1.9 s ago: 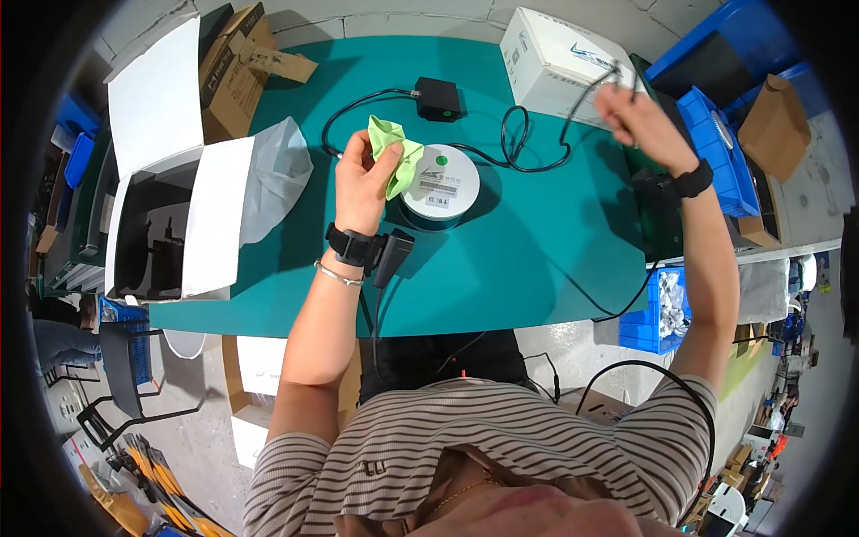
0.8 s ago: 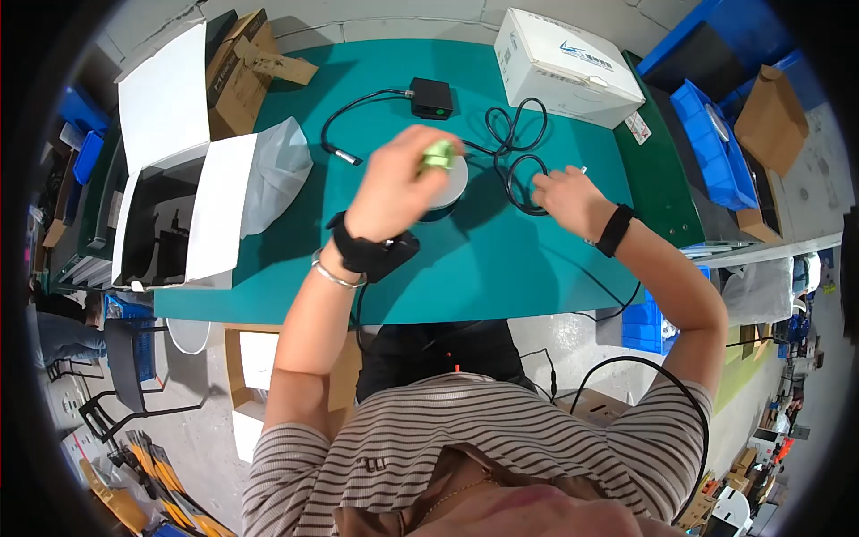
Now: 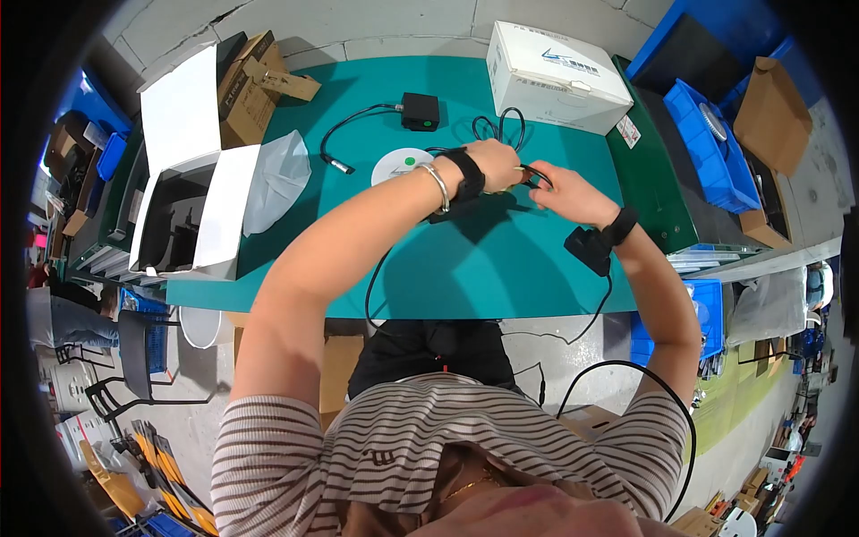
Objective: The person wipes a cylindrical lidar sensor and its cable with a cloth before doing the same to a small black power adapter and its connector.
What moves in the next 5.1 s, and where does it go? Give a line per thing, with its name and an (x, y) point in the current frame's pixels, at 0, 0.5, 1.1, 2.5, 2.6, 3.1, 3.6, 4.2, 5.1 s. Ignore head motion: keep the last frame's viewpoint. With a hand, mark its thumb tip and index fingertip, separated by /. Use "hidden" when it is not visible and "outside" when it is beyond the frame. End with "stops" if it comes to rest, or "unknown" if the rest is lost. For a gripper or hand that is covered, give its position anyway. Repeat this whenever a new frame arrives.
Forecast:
light green cloth: (502, 189) (497, 177) (491, 165) (344, 168) (344, 168) (355, 153) (422, 191) (376, 167) (386, 169)
long black sensor cable: (513, 150) (542, 165) (512, 123) (449, 134) (462, 136) (440, 139) stops
left hand: (515, 178)/(501, 177) (486, 152)/(483, 142) (505, 160)/(489, 162) (321, 144)/(340, 129) (318, 147)/(337, 128) (352, 151)/(349, 133) (414, 188)/(422, 177) (376, 161)/(378, 156) (378, 159)/(382, 154)
right hand: (531, 196)/(526, 178) (559, 163)/(565, 161) (515, 118)/(500, 116) (467, 139)/(464, 126) (460, 159)/(457, 145) (427, 193)/(430, 140) (417, 215)/(432, 147) (417, 226)/(433, 150) (404, 182)/(405, 135)

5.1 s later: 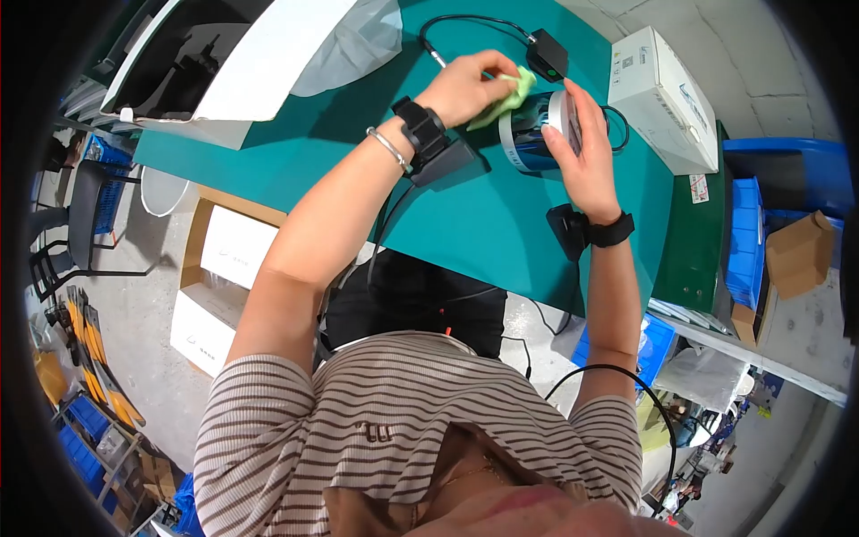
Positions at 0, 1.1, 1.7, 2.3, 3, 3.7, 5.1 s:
light green cloth: (507, 98) (516, 107) (531, 132) (491, 64) (482, 38) stops
cylindrical lidar sensor: (540, 132) (563, 130) (566, 134) (517, 140) (531, 138) (525, 134) (537, 148)
left hand: (514, 84)/(514, 80) (522, 93)/(526, 81) (541, 120)/(532, 112) (473, 45)/(473, 40) (513, 89)/(468, 102) (500, 85)/(479, 93) (488, 64)/(481, 40)
right hand: (543, 131)/(569, 84) (589, 120)/(597, 94) (588, 131)/(598, 101) (510, 152)/(527, 91) (576, 161)/(583, 138) (512, 163)/(542, 98) (633, 150)/(622, 138)

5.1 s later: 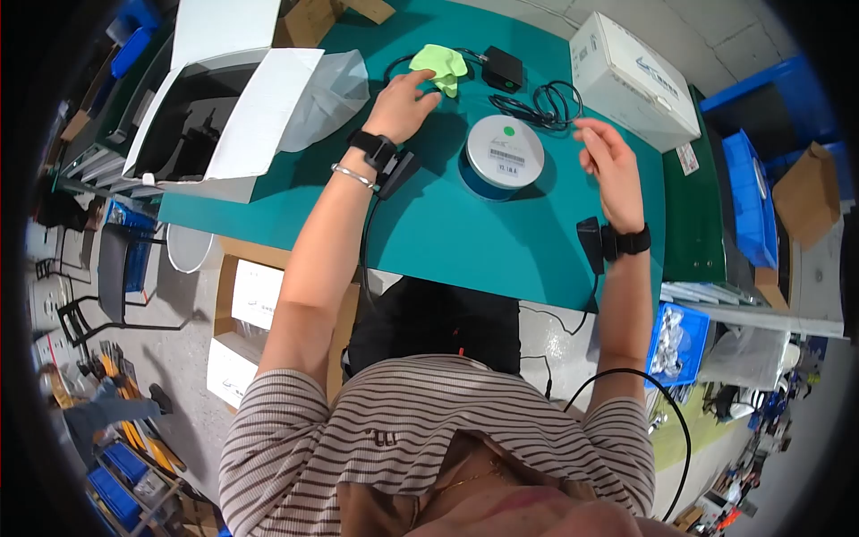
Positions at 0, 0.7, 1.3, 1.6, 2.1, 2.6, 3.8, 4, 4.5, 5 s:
light green cloth: (440, 66) (440, 66) (439, 68) (458, 66) (498, 60) (494, 63) (405, 32) (403, 41) (506, 145) (530, 206)
black power adapter with short lead: (502, 68) (502, 68) (502, 68) (502, 68) (505, 75) (502, 79) outside outside (564, 116) (604, 204)
left hand: (440, 92)/(432, 72) (470, 59)/(462, 41) (432, 67)/(423, 48) (451, 59)/(446, 50) (524, 60)/(481, 54) (500, 64)/(475, 58) (398, 27)/(442, 6) (396, 40)/(435, 18) (529, 160)/(533, 102) (550, 228)/(542, 170)
right hand: (585, 132)/(576, 124) (580, 146)/(565, 148) stops

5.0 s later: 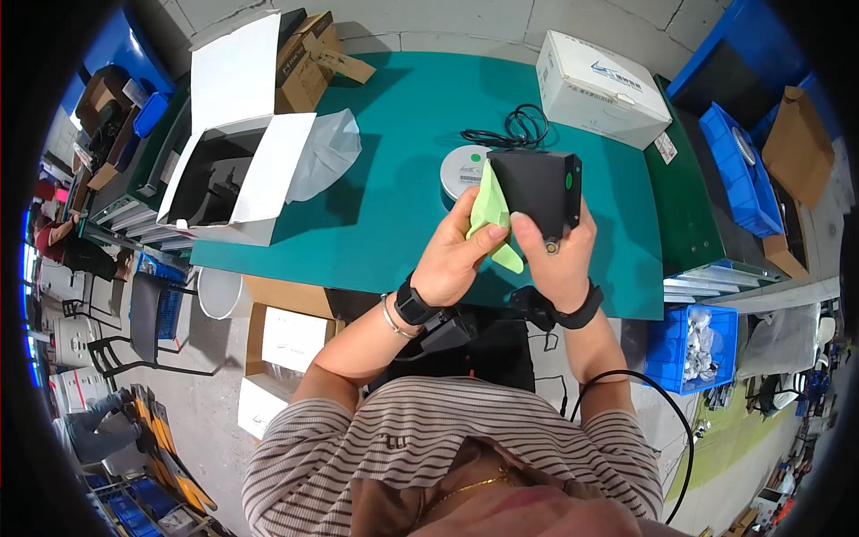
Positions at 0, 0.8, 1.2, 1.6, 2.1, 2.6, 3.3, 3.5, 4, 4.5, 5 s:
light green cloth: (493, 215) (541, 265) (515, 231) (466, 195) (478, 186) (489, 204) (476, 209) (497, 230) (491, 239) (494, 250) (488, 232)
black power adapter with short lead: (536, 191) (527, 237) (512, 241) (531, 217) (532, 198) (527, 192) (524, 201) (535, 197) (535, 210) (544, 193) (542, 198)
left hand: (497, 224)/(493, 181) (514, 260)/(523, 247) (484, 220)/(492, 208) (448, 181)/(441, 172) (461, 169)/(455, 165) (478, 202)/(475, 191) (451, 190)/(459, 189) (481, 211)/(477, 216) (473, 225)/(477, 218) (478, 238)/(476, 228) (472, 234)/(480, 211)
right hand: (507, 219)/(527, 190) (510, 263)/(518, 231) (512, 254)/(524, 229) (525, 244)/(533, 237) (562, 186)/(522, 201) (543, 193)/(534, 222) (543, 204)/(520, 215) (553, 206)/(528, 206) (542, 227)/(522, 224) (569, 202)/(543, 219) (566, 217)/(544, 219)

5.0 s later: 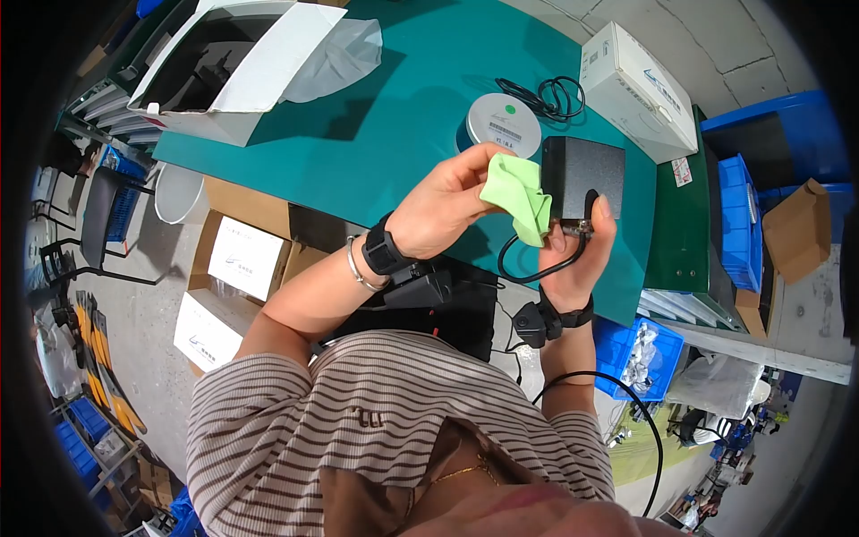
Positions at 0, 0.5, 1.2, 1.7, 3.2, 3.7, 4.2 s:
light green cloth: (518, 193) (517, 199) (469, 47) stops
black power adapter with short lead: (584, 179) (572, 192) (594, 120) (557, 94) (548, 68) (562, 107) (621, 115)
left hand: (511, 191)/(524, 169) (503, 199)/(518, 180) (453, 30)/outside (552, 89)/(559, 83) (542, 77)/(548, 64) (542, 146)/(568, 69) (503, 177)/(527, 88)
right hand: (605, 207)/(581, 201) (571, 219)/(556, 191) (616, 128)/(596, 149) (609, 110)/(573, 153) (622, 117)/(580, 123) (594, 134)/(558, 145) (631, 122)/(616, 141)

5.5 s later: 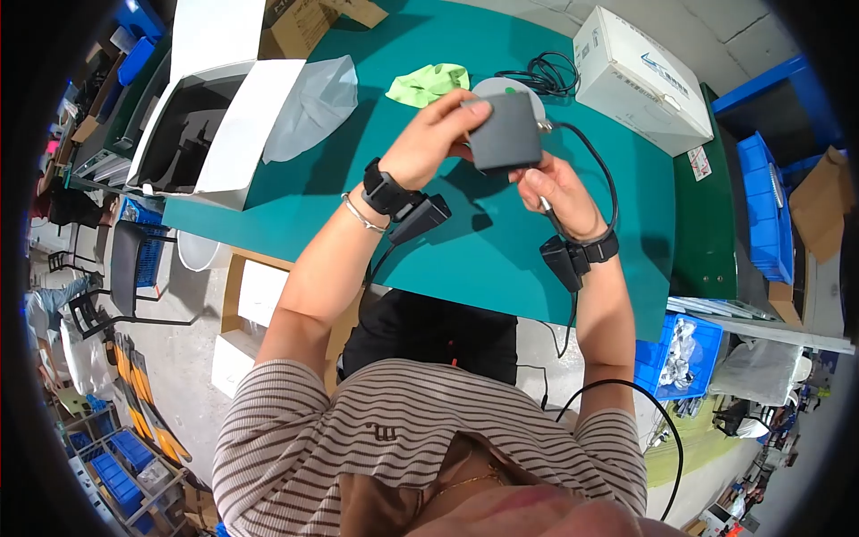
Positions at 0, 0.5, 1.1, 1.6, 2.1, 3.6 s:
black power adapter with short lead: (503, 132) (457, 101) (481, 132) (434, 84) (475, 110) (507, 194)
left hand: (487, 112)/(496, 119) (425, 69)/(457, 70) (463, 89)/(476, 99) (395, 60)/(427, 64) (444, 74)/(470, 75) (521, 184)/(511, 159)
right hand: (523, 171)/(517, 180) (632, 129)/(617, 116) (584, 141)/(568, 133) (644, 162)/(601, 135) (675, 169)/(652, 137) (530, 201)/(541, 154)

